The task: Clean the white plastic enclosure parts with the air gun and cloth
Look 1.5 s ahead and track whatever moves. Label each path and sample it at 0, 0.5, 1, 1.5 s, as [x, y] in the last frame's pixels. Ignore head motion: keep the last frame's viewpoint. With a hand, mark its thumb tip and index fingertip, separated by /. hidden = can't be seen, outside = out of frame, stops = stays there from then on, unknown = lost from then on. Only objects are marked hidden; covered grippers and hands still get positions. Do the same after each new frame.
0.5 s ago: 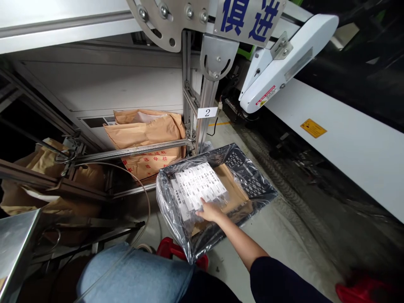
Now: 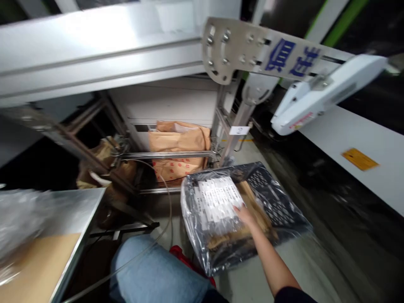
right hand: [235, 208]/[239, 206] [117, 199]/[115, 182] unknown

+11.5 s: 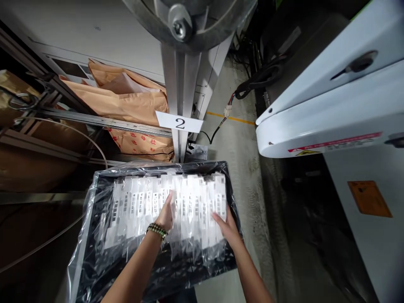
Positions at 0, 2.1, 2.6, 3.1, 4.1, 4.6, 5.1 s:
stack of bagged white enclosure parts: [199, 210] [197, 197] stops
left hand: [179, 195]/[181, 194] [128, 238]/[125, 235] unknown
right hand: [216, 212]/[220, 201] [114, 251]/[122, 243] [118, 253]/[126, 246] unknown

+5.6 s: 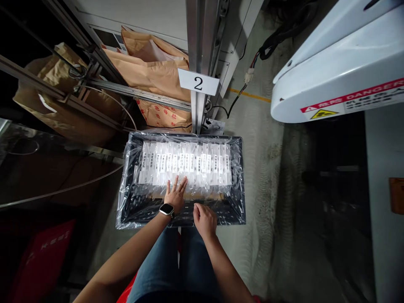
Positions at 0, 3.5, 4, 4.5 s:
left hand: [180, 197]/[187, 180] [197, 195]/[204, 186] [195, 194]/[202, 183] [193, 194]/[202, 182]
right hand: [197, 207]/[194, 205] [204, 182]/[206, 181] unknown

